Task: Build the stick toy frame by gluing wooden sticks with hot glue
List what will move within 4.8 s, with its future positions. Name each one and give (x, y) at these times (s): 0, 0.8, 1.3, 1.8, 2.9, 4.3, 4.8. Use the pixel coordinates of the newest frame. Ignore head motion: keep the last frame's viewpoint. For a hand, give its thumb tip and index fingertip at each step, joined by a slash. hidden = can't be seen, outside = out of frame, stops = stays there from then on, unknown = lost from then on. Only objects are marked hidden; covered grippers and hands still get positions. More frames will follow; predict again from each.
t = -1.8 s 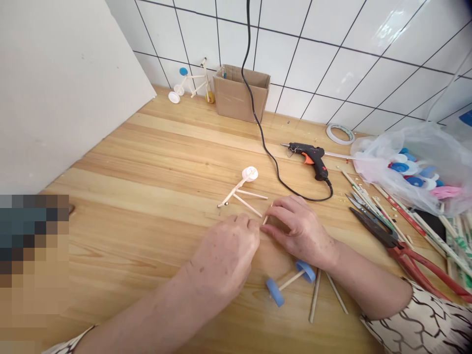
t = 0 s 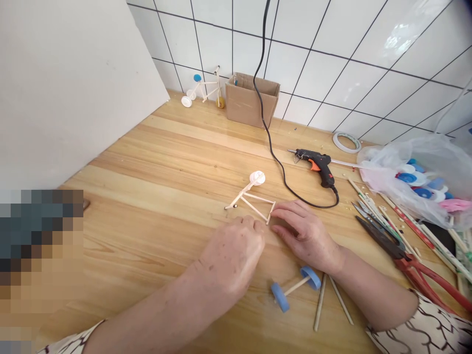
left hand: (239, 245)/(253, 245) (243, 239)/(255, 245) (245, 237)/(255, 243) (247, 237)/(256, 246) (247, 236)/(254, 244) (250, 236)/(256, 243) (254, 237)/(257, 245)
right hand: (276, 224)/(269, 219) (277, 225)/(270, 219) (278, 226)/(270, 221) (286, 211)/(280, 208) (277, 213)/(276, 207) (275, 215)/(275, 206) (287, 207)/(285, 204)

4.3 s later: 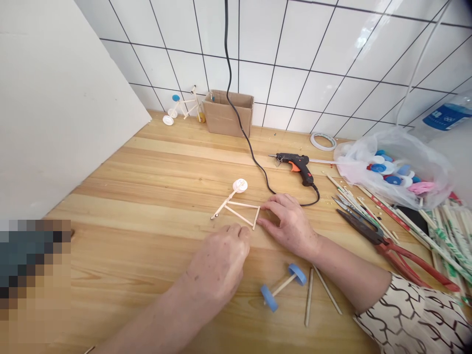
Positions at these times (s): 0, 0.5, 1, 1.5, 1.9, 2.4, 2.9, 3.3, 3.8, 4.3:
left hand: (236, 242)/(244, 248) (239, 243)/(244, 250) (250, 243)/(248, 247) (253, 245)/(247, 257) (254, 250)/(252, 263) (236, 238)/(230, 238) (226, 205)/(219, 200) (226, 202)/(227, 200) (226, 204)/(229, 200) (231, 209)/(233, 206)
right hand: (259, 218)/(260, 210) (269, 210)/(267, 206) (288, 218)/(288, 227) (270, 346)/(291, 349) outside outside (292, 320)/(310, 339) (285, 243)/(287, 251) (275, 224)/(271, 230) (273, 221)/(269, 225)

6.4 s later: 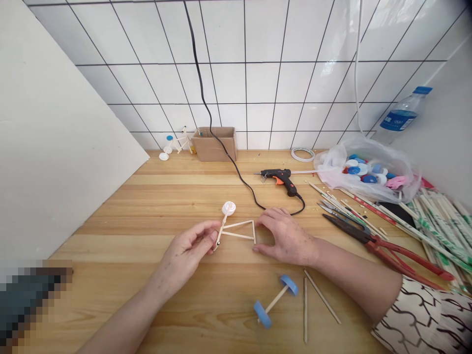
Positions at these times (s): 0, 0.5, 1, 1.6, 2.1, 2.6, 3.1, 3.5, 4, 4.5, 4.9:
left hand: (221, 232)/(223, 227) (220, 232)/(223, 227) (220, 232)/(224, 227) (219, 231)/(223, 226) (213, 229)/(217, 222) (230, 241)/(242, 238) (244, 264)/(255, 256) (225, 250)/(235, 236) (221, 257)/(219, 223) (223, 251)/(221, 221) (223, 249)/(222, 224)
right hand: (255, 249)/(257, 231) (257, 244)/(257, 230) (257, 243)/(257, 229) (261, 239)/(255, 224) (258, 242)/(254, 223) stops

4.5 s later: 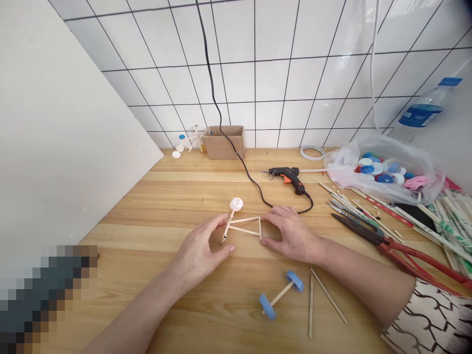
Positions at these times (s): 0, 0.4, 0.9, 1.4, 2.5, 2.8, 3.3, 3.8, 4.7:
left hand: (230, 244)/(229, 216) (231, 242)/(230, 219) (233, 233)/(231, 219) (234, 229)/(233, 222) stops

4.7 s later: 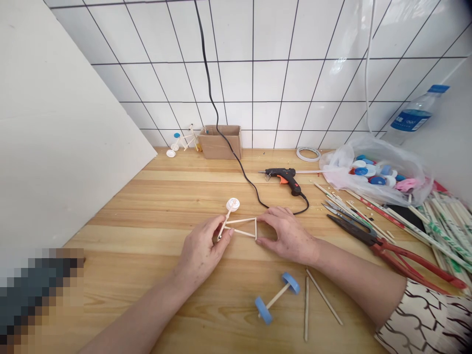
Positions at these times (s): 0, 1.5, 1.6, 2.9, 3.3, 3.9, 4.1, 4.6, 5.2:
red-handled pliers: (379, 246) (379, 246) (379, 246) (379, 246) (381, 247) (367, 249) (333, 244) (309, 236) (304, 234)
right hand: (259, 239)/(257, 224) (258, 238)/(256, 224) (258, 238)/(256, 224) (365, 239)/(358, 231) (390, 259)/(379, 245) (382, 265)/(368, 249) (355, 259)/(337, 244) (328, 245)/(309, 237) (319, 242)/(302, 234)

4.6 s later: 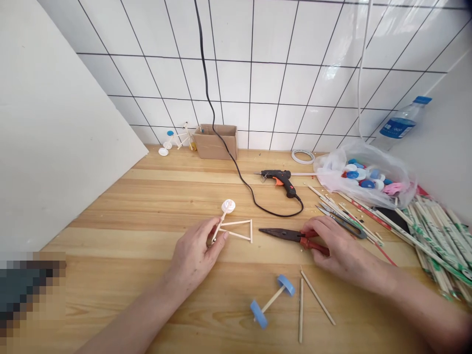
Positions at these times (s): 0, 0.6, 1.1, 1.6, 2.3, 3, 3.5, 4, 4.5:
right hand: (322, 247)/(304, 239) (314, 244)/(297, 236) stops

